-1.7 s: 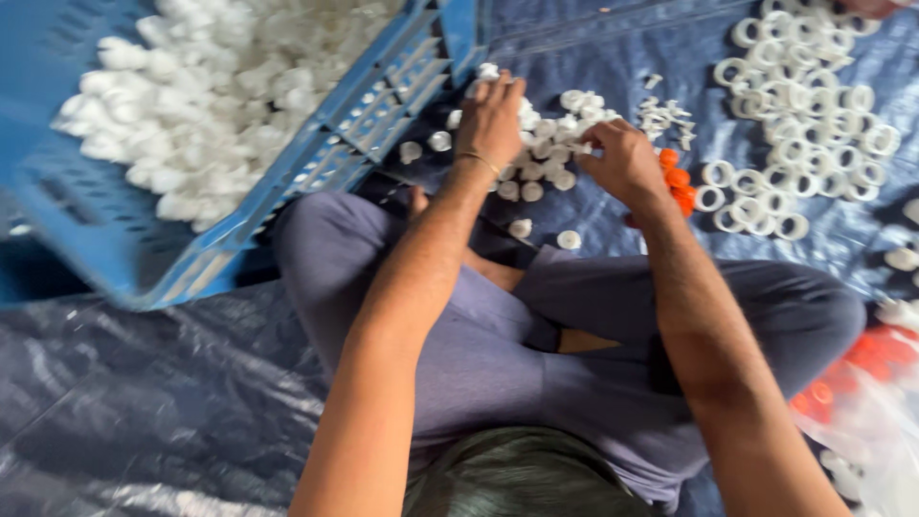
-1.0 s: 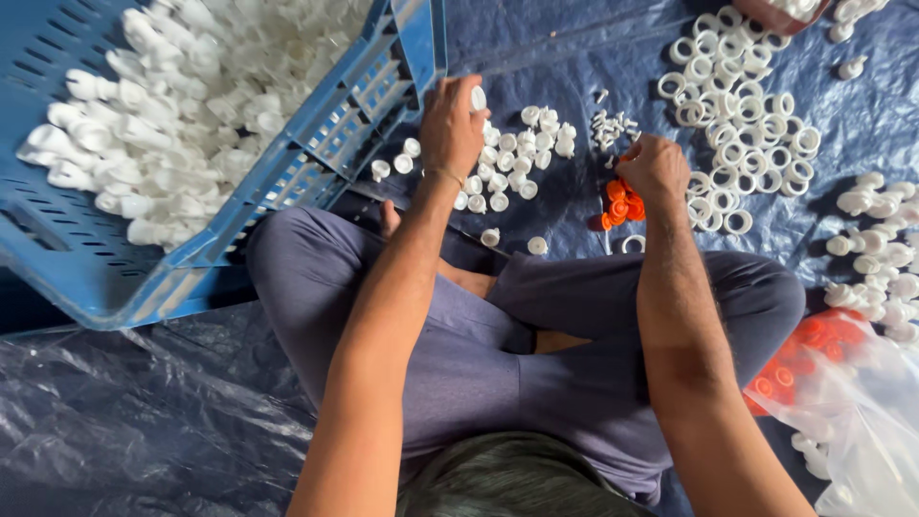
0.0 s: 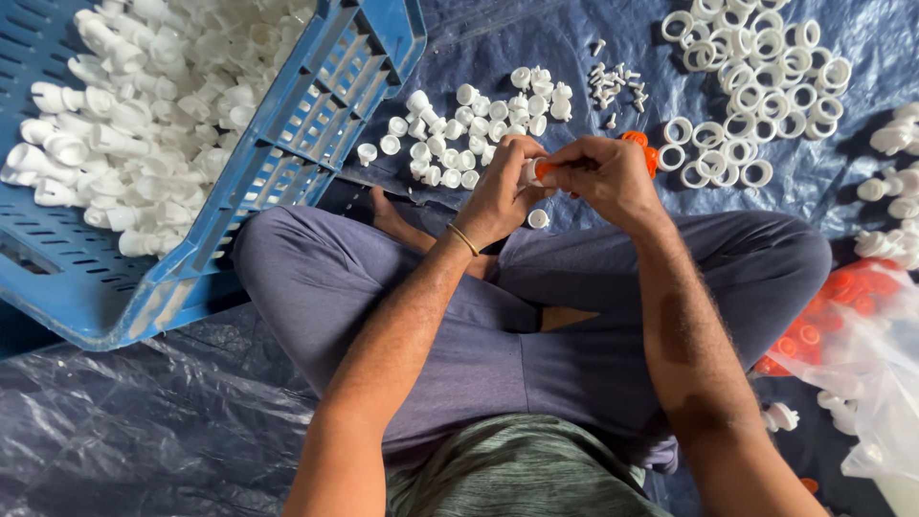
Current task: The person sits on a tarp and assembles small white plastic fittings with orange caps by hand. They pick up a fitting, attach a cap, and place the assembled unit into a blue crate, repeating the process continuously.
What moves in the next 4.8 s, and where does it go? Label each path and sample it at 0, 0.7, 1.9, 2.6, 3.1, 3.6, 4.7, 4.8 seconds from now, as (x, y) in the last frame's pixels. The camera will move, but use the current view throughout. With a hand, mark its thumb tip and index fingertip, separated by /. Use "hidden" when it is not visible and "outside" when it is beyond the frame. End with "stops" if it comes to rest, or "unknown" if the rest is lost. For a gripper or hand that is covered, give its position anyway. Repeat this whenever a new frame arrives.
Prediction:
white plastic tap body: (528, 171) (530, 168) (476, 150) (491, 159) (505, 160) (506, 155) (513, 147) (518, 146)
orange cap: (543, 169) (539, 168) (476, 148) (493, 160) (508, 161) hidden hidden hidden
left hand: (554, 190)/(541, 156) (554, 187)/(554, 157) (503, 133)/(502, 142) (515, 151)/(513, 144) (536, 158)/(517, 142) (540, 163)/(525, 143) (542, 159)/(524, 128) (545, 159)/(527, 127)
right hand: (552, 171)/(554, 160) (543, 195)/(552, 169) (524, 170)/(528, 152) (531, 151)/(526, 137) (547, 133)/(541, 133) (530, 143)/(529, 140) (655, 90)/(680, 67) (636, 77)/(649, 59)

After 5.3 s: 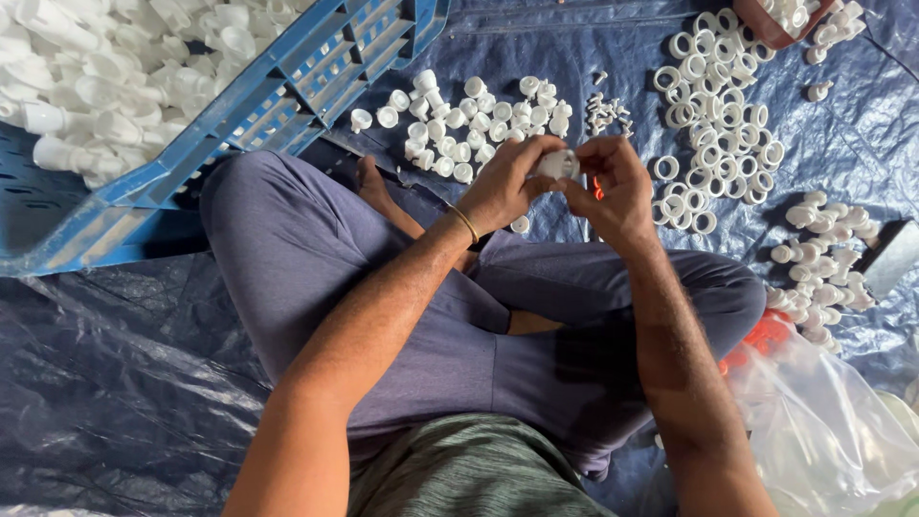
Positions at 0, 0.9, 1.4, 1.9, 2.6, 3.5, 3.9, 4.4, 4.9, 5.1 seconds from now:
white plastic tap body: (551, 165) (553, 189) (548, 202) (549, 197) (536, 173) (519, 180) (640, 175) (801, 167) (764, 202) (751, 215)
white plastic cap: (566, 165) (566, 189) (559, 202) hidden hidden hidden hidden hidden hidden hidden
left hand: (565, 186)/(563, 149) (548, 201)/(559, 156) (547, 210)/(563, 169) (554, 190)/(552, 147) (557, 191)/(544, 138) (520, 139)/(521, 127) (545, 171)/(551, 148) (508, 151)/(498, 123) (495, 133)/(487, 116) (495, 132)/(483, 115)
right hand: (562, 183)/(582, 152) (559, 211)/(569, 175) (562, 200)/(566, 198) (558, 157)/(547, 177) (571, 143)/(548, 155) (521, 180)/(530, 170) (533, 168)/(514, 172) (794, 185)/(778, 183) (630, 136)/(631, 131) (536, 170)/(546, 127)

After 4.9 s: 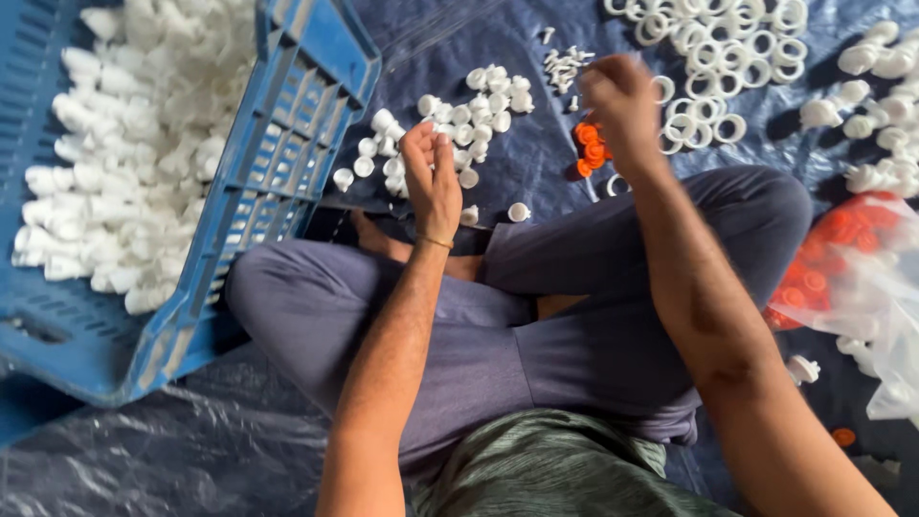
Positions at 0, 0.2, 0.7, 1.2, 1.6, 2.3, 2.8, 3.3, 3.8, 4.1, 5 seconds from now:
white plastic tap body: (777, 75) (771, 94) stops
white plastic tap body: (388, 125) (388, 125) (388, 125) (388, 125) (383, 119) (422, 107) (499, 141) (505, 146) (498, 138) (496, 132) (446, 113)
orange cap: hidden hidden hidden hidden hidden hidden (515, 133) (512, 146) (502, 136) (499, 132) (444, 111)
white plastic cap: (518, 213) (518, 213) (518, 213) (502, 194) (499, 172) stops
left hand: (445, 138)/(434, 124) (445, 136)/(432, 124) (476, 157)/(467, 163) (482, 208)/(483, 203) (422, 126)/(404, 114) (434, 107)/(416, 106) (512, 155)/(497, 103) (524, 157)/(503, 103) (517, 150)/(492, 98) (511, 144)/(488, 95) (468, 111)/(449, 99)
right hand: (585, 76)/(586, 69) (509, 150)/(499, 106) (524, 149)/(538, 132) (507, 204)/(510, 178) (540, 147)/(537, 124) (574, 119)/(578, 107) (514, 143)/(516, 117) (511, 159)/(514, 128) (511, 156)/(517, 124) (507, 154)/(505, 122) (529, 127)/(537, 119)

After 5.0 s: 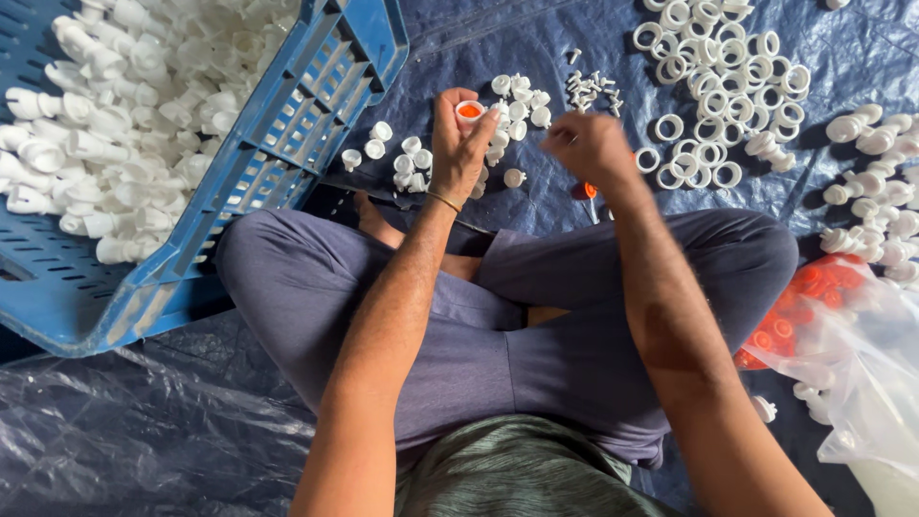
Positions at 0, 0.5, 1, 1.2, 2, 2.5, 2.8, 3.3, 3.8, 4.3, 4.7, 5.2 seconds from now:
white plastic tap body: (470, 113) (483, 131) (492, 134) (496, 135) (511, 138) (510, 140) (505, 135) (508, 137) (516, 131) (517, 136) (522, 136) (527, 144)
orange cap: (470, 111) (483, 130) hidden hidden hidden hidden hidden hidden hidden hidden hidden hidden
white plastic cap: (514, 178) (525, 144) (559, 132) stops
left hand: (494, 115)/(475, 100) (509, 133)/(495, 126) (478, 190)/(475, 173) (489, 185)/(483, 166) (530, 148)/(506, 119) (531, 159)/(520, 127) (522, 144)/(513, 120) (525, 149)/(513, 121) (530, 142)/(519, 115) (521, 146)/(509, 114) (518, 148)/(511, 127) (537, 155)/(521, 126)
right hand: (545, 142)/(553, 136) (527, 145)/(528, 138) (557, 133)/(562, 121) (524, 157)/(525, 161) (530, 133)/(532, 128) (538, 135)/(535, 128) (635, 122)/(660, 85) (628, 110)/(624, 95) (530, 110)/(522, 102) (519, 136)/(519, 116) (522, 153)/(522, 117) (536, 120)/(539, 150)

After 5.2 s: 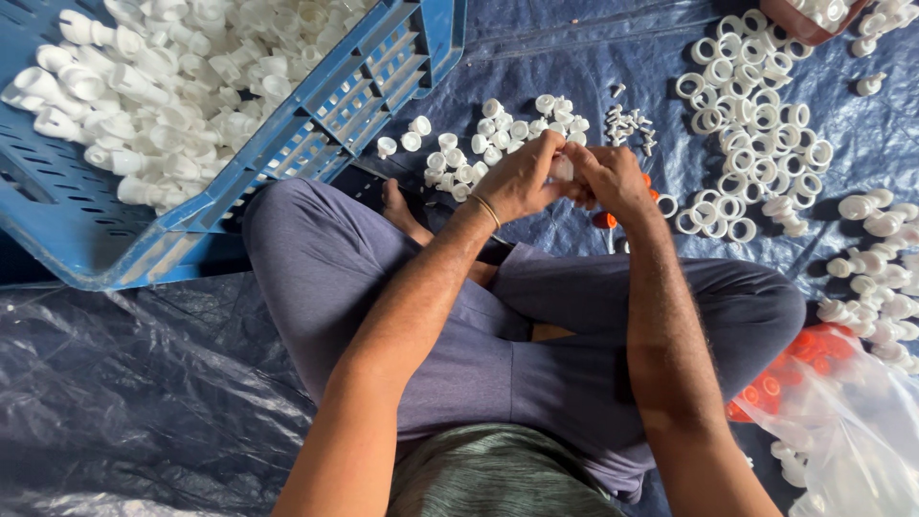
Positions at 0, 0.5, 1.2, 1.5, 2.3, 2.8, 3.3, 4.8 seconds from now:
white plastic tap body: (560, 168) (545, 136) (535, 142) hidden hidden (870, 176) hidden hidden
left hand: (571, 180)/(561, 149) (561, 145)/(547, 127) (529, 109)/(529, 108) (540, 122)/(538, 115) (548, 148)/(546, 143) (515, 120)/(505, 98) (489, 99)/(478, 84) (549, 324)/(537, 311)
right hand: (576, 146)/(571, 175) (547, 171)/(547, 157) (536, 159)/(546, 154) (543, 162)/(542, 149) (550, 142)/(539, 163) (848, 164)/(829, 154) (615, 137)/(623, 126) (529, 318)/(546, 305)

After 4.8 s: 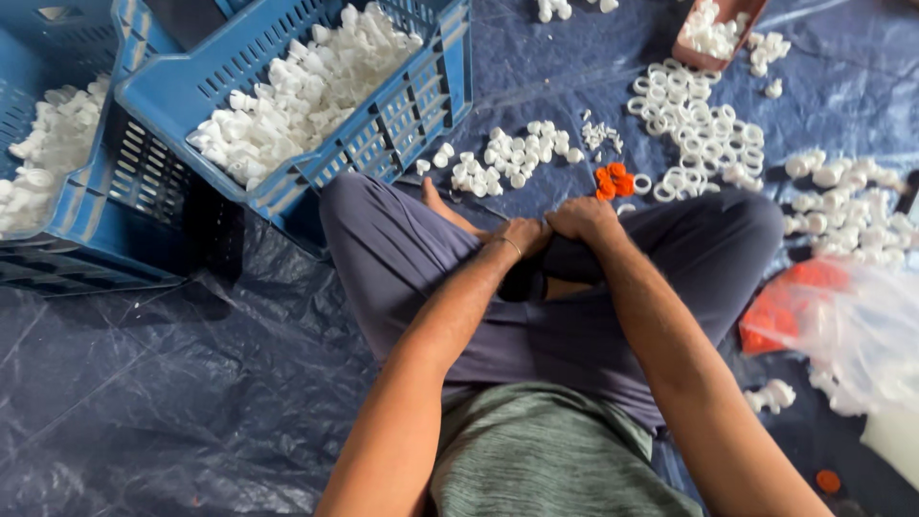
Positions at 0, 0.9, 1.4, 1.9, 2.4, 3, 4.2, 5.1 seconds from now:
handful of white plastic tap bodies: hidden hidden hidden hidden (343, 61) outside (513, 70) (513, 70)
left hand: (556, 222)/(547, 228) (484, 67)/(481, 70) (391, 59)/(353, 39) (379, 68)/(355, 52) (368, 69)/(354, 60) (519, 17)/outside (394, 80)/(375, 48) (393, 93)/(379, 71)
right hand: (539, 214)/(552, 216) (540, 222)/(548, 225) (534, 169)/(537, 173) (533, 174)/(535, 175) stops

